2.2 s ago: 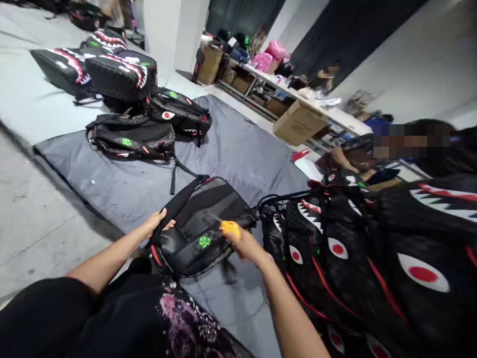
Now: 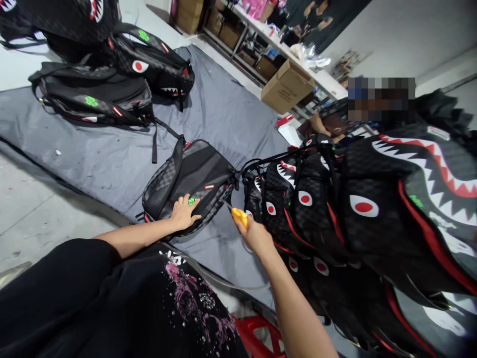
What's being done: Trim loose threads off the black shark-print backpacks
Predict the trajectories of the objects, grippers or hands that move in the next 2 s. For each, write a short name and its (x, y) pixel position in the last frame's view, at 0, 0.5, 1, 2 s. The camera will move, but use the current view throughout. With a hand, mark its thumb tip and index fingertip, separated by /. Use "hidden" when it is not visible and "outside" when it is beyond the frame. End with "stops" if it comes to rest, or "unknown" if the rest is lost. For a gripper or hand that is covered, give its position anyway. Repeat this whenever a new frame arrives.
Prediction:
yellow-handled thread trimming tool: (238, 216) (216, 249) (195, 229) (215, 240)
black shark-print backpack: (189, 187) (195, 188) (201, 188) (205, 183)
left hand: (200, 214)/(199, 200) (166, 184)/(164, 178) (169, 186)/(178, 197) (170, 183)/(186, 194)
right hand: (239, 217)/(246, 216) (216, 253)/(220, 251) (193, 235)/(197, 232) (211, 243)/(215, 244)

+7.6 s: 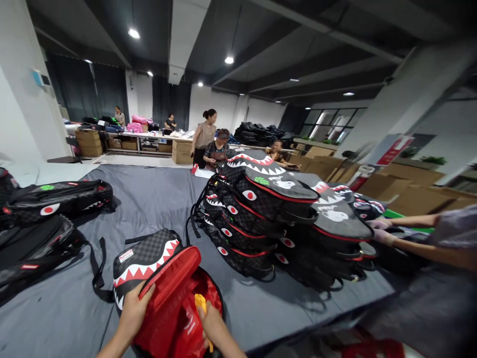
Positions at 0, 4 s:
left hand: (156, 284)/(157, 279) (153, 288)/(151, 296)

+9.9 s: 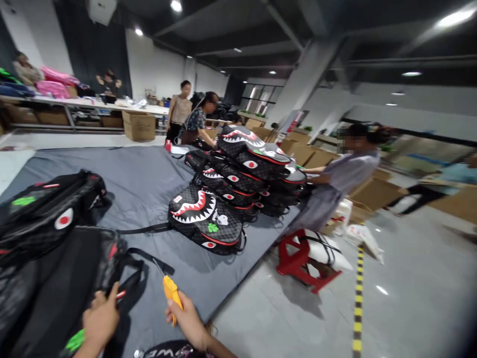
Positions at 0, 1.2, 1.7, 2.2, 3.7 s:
yellow-handled thread trimming tool: (171, 290) (158, 311) (160, 309) (162, 308) (131, 271)
black shark-print backpack: (63, 293) hidden (108, 287) (99, 305) (117, 305)
right hand: (167, 298)/(166, 301) (156, 322)/(160, 327) unknown

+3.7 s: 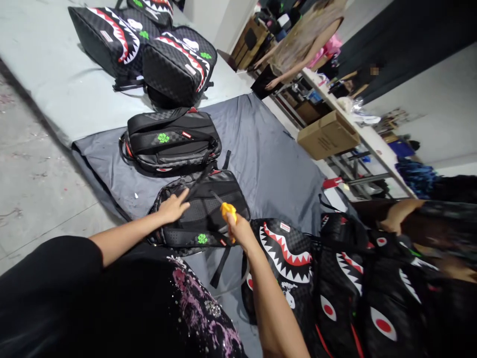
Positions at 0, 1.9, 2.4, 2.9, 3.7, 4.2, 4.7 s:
yellow-handled thread trimming tool: (228, 212) (241, 285) (214, 276) (190, 269) (195, 271) stops
black shark-print backpack: (200, 209) (208, 220) (206, 214) (210, 212) (210, 210) (210, 211) (214, 210)
left hand: (189, 203)/(185, 195) (180, 215)/(172, 204) (177, 212)/(174, 207) (175, 201)/(177, 204) (180, 205)/(184, 214) (180, 203)/(188, 216) (182, 203)/(190, 217)
right hand: (225, 215)/(224, 223) (241, 291)/(237, 293) unknown

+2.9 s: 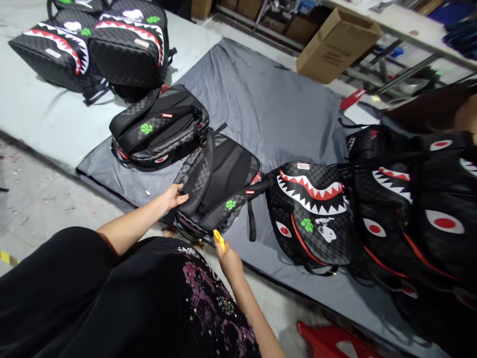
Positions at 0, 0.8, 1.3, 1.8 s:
left hand: (181, 186)/(184, 188) (187, 187)/(194, 194) (186, 186)/(198, 195) (188, 186)/(200, 195)

